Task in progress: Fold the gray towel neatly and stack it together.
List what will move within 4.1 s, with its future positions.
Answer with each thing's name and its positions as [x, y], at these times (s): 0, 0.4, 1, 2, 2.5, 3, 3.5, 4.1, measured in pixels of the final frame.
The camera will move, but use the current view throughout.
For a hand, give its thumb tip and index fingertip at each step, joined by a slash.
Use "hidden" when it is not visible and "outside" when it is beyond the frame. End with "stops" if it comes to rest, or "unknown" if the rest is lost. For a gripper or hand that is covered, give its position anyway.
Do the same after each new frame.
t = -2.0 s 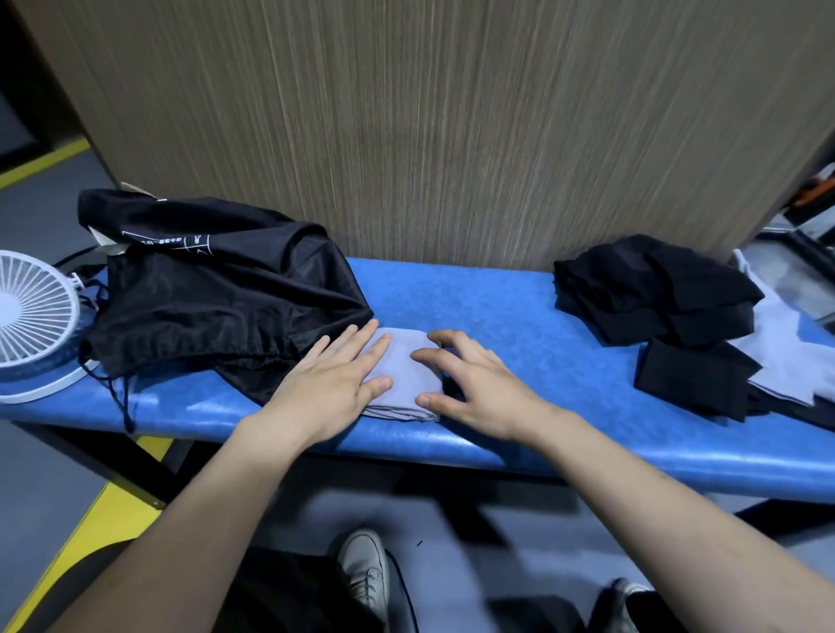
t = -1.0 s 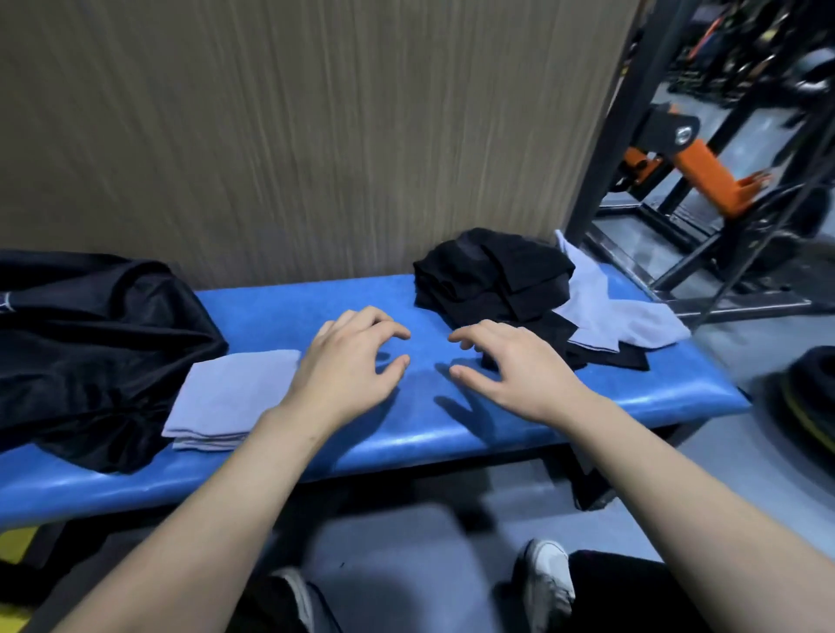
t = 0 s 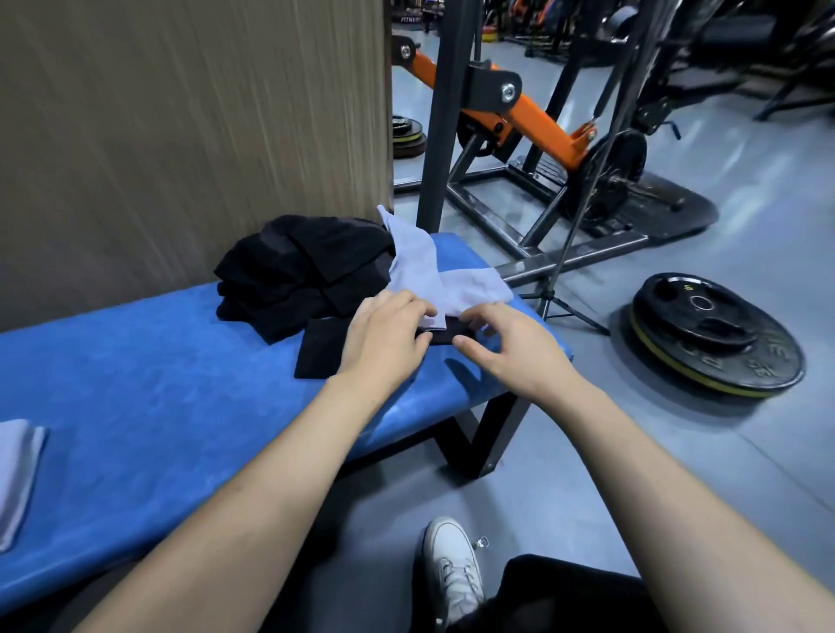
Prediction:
gray fabric sleeve: [415, 265] [413, 263] [436, 274] [482, 260] [534, 254] [488, 256] [343, 328] [191, 384]
left hand: [428, 329]/[430, 308] [423, 323]/[422, 315] [426, 310]/[431, 310] [376, 254]/[391, 253] [418, 257]/[434, 257] [367, 253]/[384, 247] [207, 300]/[211, 286] [48, 429]/[41, 408]
right hand: [457, 342]/[463, 324] [450, 346]/[451, 322] [447, 333]/[436, 300] [587, 264]/[577, 257] [649, 266]/[645, 242] [580, 261]/[572, 255] [404, 304]/[405, 308] [266, 346]/[247, 317]

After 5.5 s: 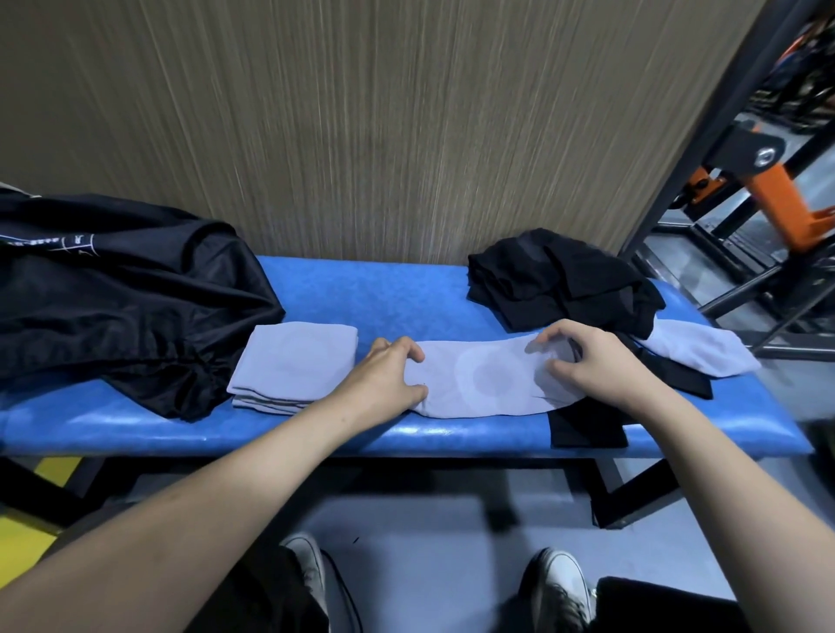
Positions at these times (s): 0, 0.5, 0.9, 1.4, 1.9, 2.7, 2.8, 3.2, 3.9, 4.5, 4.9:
gray fabric sleeve: [488, 377] [447, 383] [428, 383] [450, 375] [452, 376] [434, 350] [432, 345] [388, 329] [298, 354] stops
left hand: [425, 387]/[422, 354] [425, 386]/[420, 349] [410, 351]/[415, 336] [420, 372]/[431, 335] [431, 361]/[438, 344] [419, 332]/[421, 309] [412, 332]/[416, 307] [361, 319]/[372, 291] [272, 358]/[282, 317] [286, 367]/[296, 315] [273, 370]/[280, 320]
right hand: [554, 366]/[539, 350] [452, 364]/[439, 345] [417, 360]/[420, 323] [460, 343]/[463, 324] [464, 361]/[488, 355] [469, 368]/[461, 334] [471, 366]/[460, 328] [407, 337]/[409, 314] [317, 377]/[315, 335] [308, 379]/[317, 325] [300, 381]/[309, 326]

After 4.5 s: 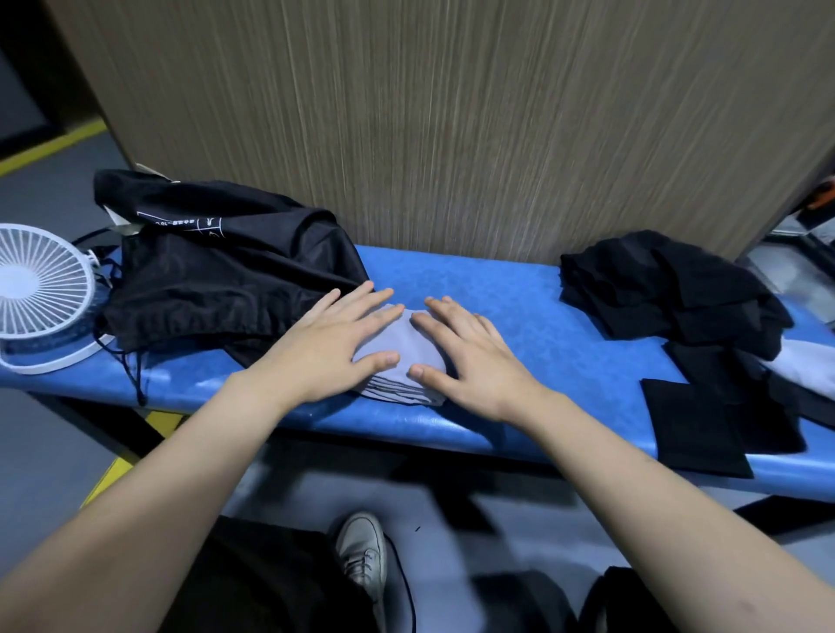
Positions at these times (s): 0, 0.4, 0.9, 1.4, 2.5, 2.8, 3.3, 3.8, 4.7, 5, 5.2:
gray fabric sleeve: [806, 365] [806, 365] [806, 365] [806, 365] [806, 365] [806, 365] outside outside [600, 315] [556, 345] [546, 371]
left hand: [394, 355]/[400, 305] [382, 357]/[383, 308] [410, 346]/[409, 307] [521, 346]/[511, 321] [803, 391]/[809, 362] outside outside outside [512, 311]/[537, 301] [473, 354]/[493, 348] [466, 376]/[480, 370]
right hand: [413, 369]/[418, 317] [402, 370]/[408, 317] [419, 366]/[421, 313] [536, 367]/[538, 321] outside outside outside outside [723, 363]/[706, 326] [660, 366]/[655, 360] [659, 403]/[631, 392]

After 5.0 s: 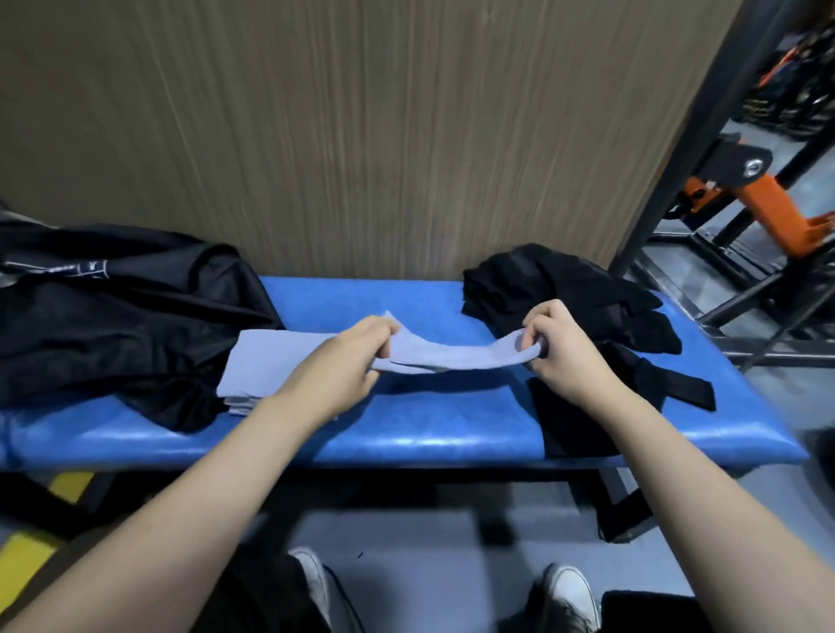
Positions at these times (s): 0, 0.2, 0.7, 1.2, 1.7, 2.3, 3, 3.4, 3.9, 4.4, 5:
gray fabric sleeve: [450, 354] [444, 379] [457, 382] [457, 377] [458, 378] [466, 359] [466, 366] [473, 392] [455, 389] [463, 369] [447, 386]
left hand: [367, 370]/[380, 363] [365, 393]/[376, 385] [395, 390]/[393, 377] [389, 404]/[400, 367] [395, 405]/[403, 371] [404, 398]/[418, 360] [422, 382]/[410, 368] [411, 398]/[406, 381] [416, 399]/[412, 380] [399, 388]/[402, 378] [423, 390]/[406, 377]
right hand: [538, 363]/[529, 358] [540, 396]/[514, 389] [520, 401]/[515, 368] [538, 385]/[530, 362] [541, 381]/[526, 361] [542, 351]/[540, 331] [537, 348]/[530, 333] [557, 382]/[549, 379] [496, 364]/[484, 351] [402, 379]/[403, 362] [477, 385]/[478, 359]

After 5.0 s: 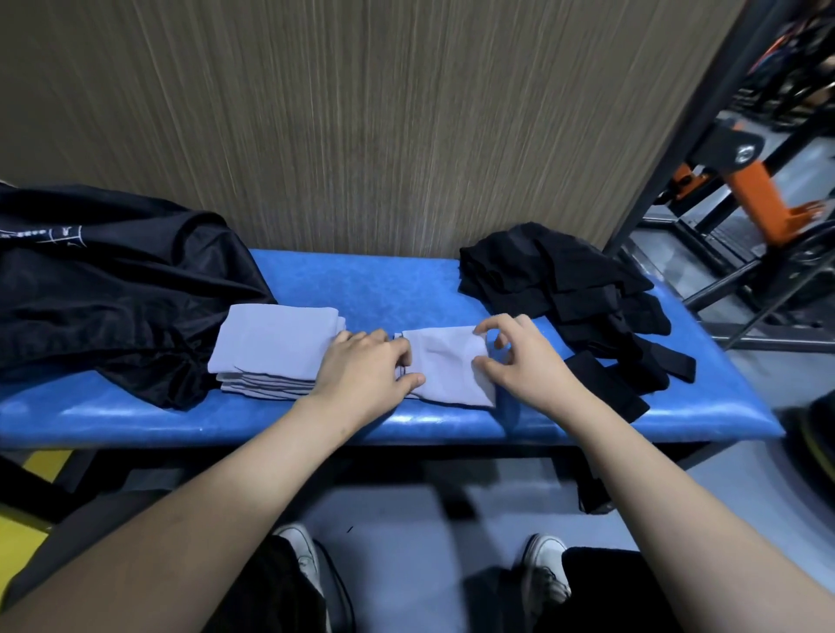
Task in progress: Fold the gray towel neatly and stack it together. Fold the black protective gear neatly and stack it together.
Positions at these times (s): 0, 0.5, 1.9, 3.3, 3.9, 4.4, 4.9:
gray fabric sleeve: [446, 365] [450, 365] [445, 374] [425, 340] [291, 323] [285, 331] [287, 335]
left hand: [423, 369]/[405, 356] [428, 354]/[404, 346] [432, 358]/[402, 325] [385, 343]/[413, 318] [245, 322]/[268, 299] [244, 322]/[260, 301] [253, 325]/[263, 314]
right hand: [477, 365]/[478, 339] [455, 359]/[475, 324] [462, 371]/[474, 327] [463, 351]/[446, 333] [334, 337]/[320, 314] [320, 336]/[319, 313] [325, 357]/[323, 329]

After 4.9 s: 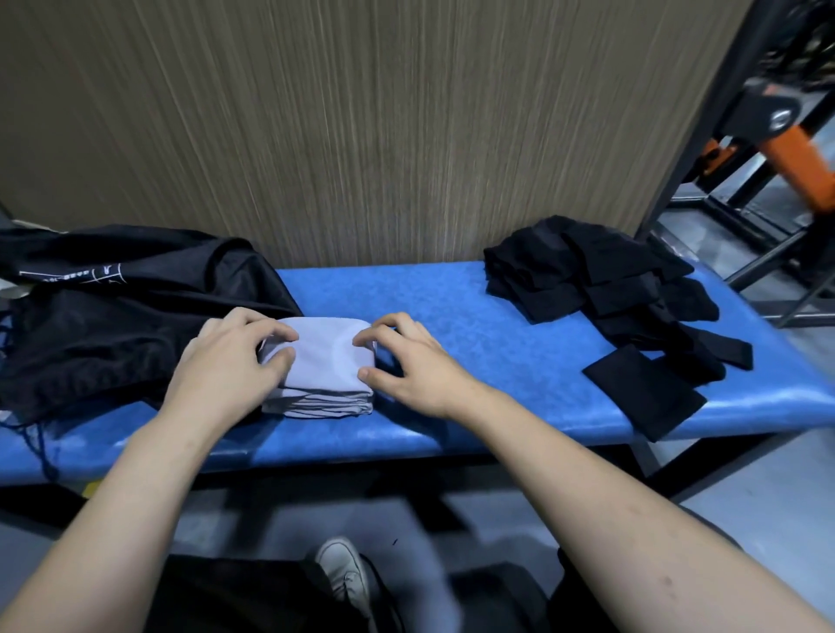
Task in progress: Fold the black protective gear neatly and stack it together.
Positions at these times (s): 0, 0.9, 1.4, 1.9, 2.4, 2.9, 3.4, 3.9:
black wrist wrap with strap: [645, 393] [645, 393] [667, 393] [592, 387] [513, 383] [483, 382] [533, 379] [523, 381]
left hand: [288, 346]/[296, 335] [557, 363]/[556, 346] [638, 398]/[624, 374] [566, 391]/[553, 361] [486, 388]/[488, 356] [449, 370]/[466, 351] [514, 372]/[507, 350] [487, 360]/[504, 355]
right hand: [360, 373]/[356, 345] [602, 389]/[598, 364] [660, 406]/[659, 367] [605, 392]/[602, 362] [582, 382]/[585, 357] [514, 389]/[513, 354] [517, 392]/[512, 357] [521, 400]/[520, 361]

